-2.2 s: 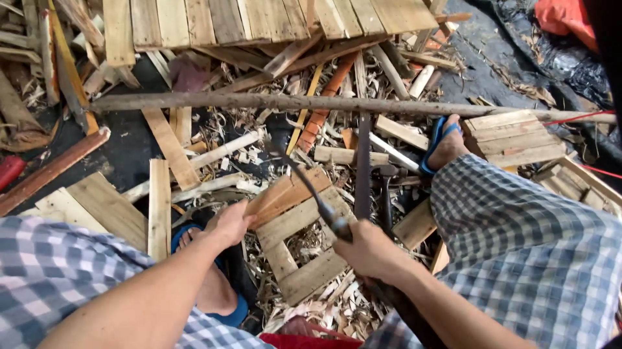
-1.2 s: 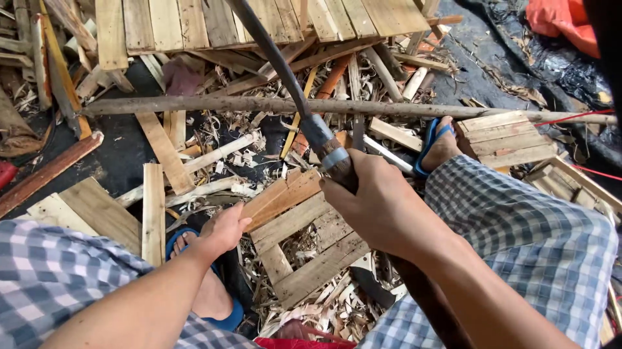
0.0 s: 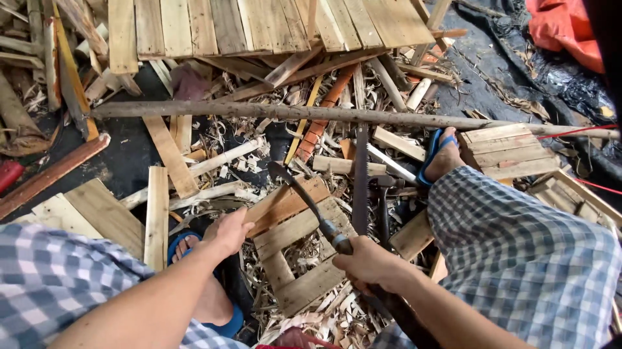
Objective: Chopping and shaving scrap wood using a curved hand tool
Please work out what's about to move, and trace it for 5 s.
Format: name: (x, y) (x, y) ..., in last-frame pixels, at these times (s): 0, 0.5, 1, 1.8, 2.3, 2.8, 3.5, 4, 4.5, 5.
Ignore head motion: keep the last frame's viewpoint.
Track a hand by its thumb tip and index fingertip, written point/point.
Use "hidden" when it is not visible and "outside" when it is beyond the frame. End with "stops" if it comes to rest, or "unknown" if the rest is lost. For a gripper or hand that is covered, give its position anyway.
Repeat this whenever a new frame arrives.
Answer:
curved billhook with dark wooden handle: (336, 238) (333, 238) (334, 195) (332, 226) (330, 240) (363, 236) (523, 202) (437, 251) (433, 248) (404, 249)
long brown wooden plank: (236, 224) (235, 223) (231, 224) (228, 225) (233, 223) (249, 198) (272, 149) (277, 136) (259, 150) (221, 197)
left hand: (249, 225)/(246, 228) (250, 225)/(245, 216) (250, 225)/(245, 210) (240, 228)/(243, 222) (245, 228)/(244, 220) (262, 200)/(262, 200) (269, 158)/(271, 129) (291, 157)/(275, 113) (303, 167)/(262, 130) (228, 202)/(226, 190)
right hand: (343, 269)/(342, 270) (333, 267)/(337, 271) (328, 230)/(340, 225) (335, 256)/(337, 259) (337, 264)/(339, 266) (359, 268)/(365, 268) (509, 241)/(536, 276) (436, 264)/(436, 279) (430, 262)/(433, 280) (397, 273)/(406, 289)

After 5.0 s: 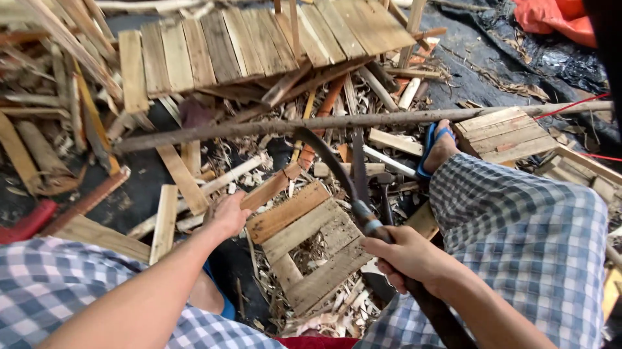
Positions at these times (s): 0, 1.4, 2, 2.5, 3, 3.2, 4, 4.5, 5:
curved billhook with dark wooden handle: (369, 223) (336, 239) (323, 205) (332, 235) (332, 232) (331, 219) (331, 225) (336, 233) (338, 225)
long brown wooden plank: (238, 208) (251, 229) (248, 229) (250, 228) (246, 226) (248, 227) stops
left hand: (244, 212)/(243, 203) (263, 226)/(261, 217) (264, 231)/(264, 220) (260, 225)/(264, 215) (262, 225)/(261, 225) (263, 216)/(260, 216) (263, 227)/(262, 226) stops
right hand: (365, 242)/(375, 255) (337, 258)/(347, 263) (315, 231)/(325, 228) (338, 253)/(343, 260) (336, 252)/(342, 259) (331, 242)/(340, 248) (334, 246)/(340, 252) (338, 253)/(346, 259) (338, 242)/(345, 246)

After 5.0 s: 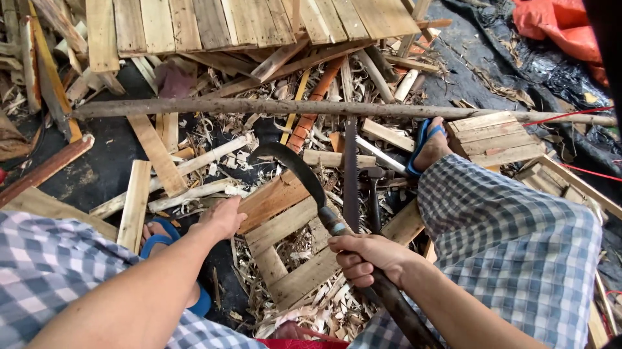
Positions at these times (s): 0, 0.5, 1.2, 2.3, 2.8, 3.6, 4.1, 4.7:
curved billhook with dark wooden handle: (335, 226) (361, 223) (360, 233) (330, 241) (342, 141) (334, 164) (326, 232) (321, 220)
long brown wooden plank: (227, 215) (254, 112) (242, 127) (233, 214) stops
left hand: (242, 216)/(241, 214) (256, 120)/(263, 81) (266, 129)/(241, 102) (240, 209)/(245, 203) (231, 221)/(245, 205) (228, 225)/(243, 201) (239, 193)/(234, 202) (244, 212)/(245, 203)
right hand: (335, 244)/(342, 249) (368, 236)/(377, 243) (365, 244)/(368, 255) (328, 262)/(340, 262) (328, 172)/(331, 195) (325, 194)/(334, 207) (324, 252)/(331, 263) (311, 240)/(329, 243)

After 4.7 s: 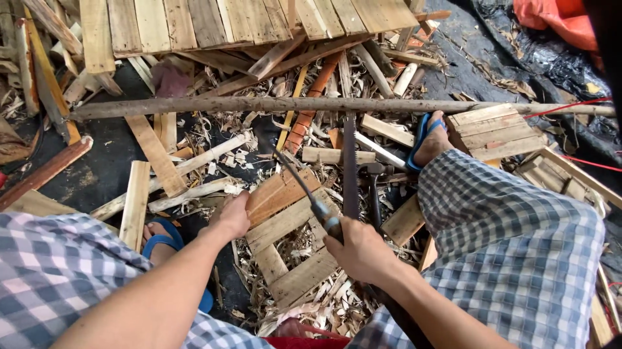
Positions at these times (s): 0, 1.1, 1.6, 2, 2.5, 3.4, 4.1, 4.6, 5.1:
curved billhook with dark wooden handle: (328, 221) (329, 233) (328, 218) (331, 227) (340, 129) (335, 186) (336, 177) (332, 227) (333, 167)
left hand: (249, 213)/(250, 204) (242, 194)/(240, 202) (242, 212)/(249, 204) (247, 192)/(242, 197) (250, 217)/(247, 198) (241, 218)/(253, 199) (250, 224)/(253, 203) (249, 188)/(240, 199) (239, 208)/(250, 196)
right hand: (319, 242)/(337, 244) (329, 250)/(337, 264) (329, 215)/(340, 203) (330, 250)/(335, 262) (315, 170)/(330, 184) (336, 194)/(334, 192) (327, 207)/(341, 214) (329, 245)/(341, 260) (322, 193)/(327, 210)

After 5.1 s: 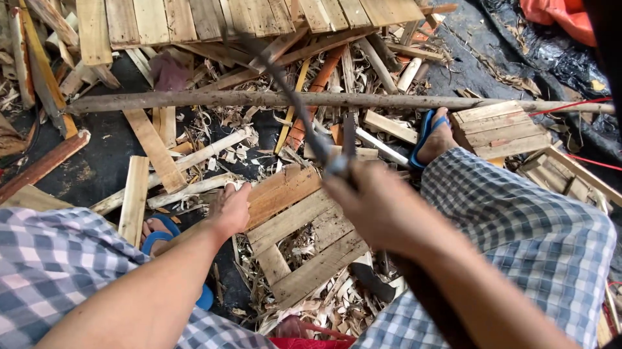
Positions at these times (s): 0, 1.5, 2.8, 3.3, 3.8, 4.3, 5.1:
curved billhook with dark wooden handle: (334, 165) (346, 135) (328, 234) (331, 220) (333, 243) (337, 164) (329, 233)
left hand: (238, 204)/(249, 192) (250, 206)/(250, 199) (248, 208)/(252, 192) (246, 203)/(258, 196) (250, 209)/(253, 188) (253, 206)/(255, 186) (245, 203)/(252, 185)
right hand: (324, 191)/(328, 209) (329, 166)/(341, 189) (324, 250)/(334, 261) (329, 243)/(338, 255) (330, 243)/(337, 246) (328, 198)/(329, 209) (330, 253)/(336, 265)

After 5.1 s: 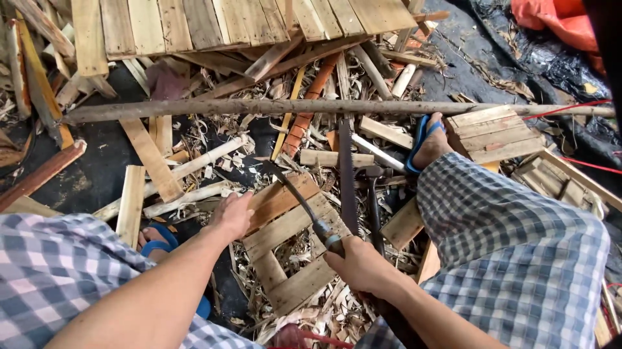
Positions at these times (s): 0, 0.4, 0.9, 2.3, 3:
curved billhook with dark wooden handle: (329, 238) (343, 168) (333, 226) (332, 242) (333, 243)
left hand: (245, 208)/(252, 190) (245, 213)/(249, 198) (246, 209)/(258, 199) (257, 204)/(248, 212) (259, 200)/(246, 198)
right hand: (331, 258)/(336, 270) (329, 197)/(344, 211) (330, 250)/(337, 269) (334, 267)/(339, 276) (337, 263)/(342, 264)

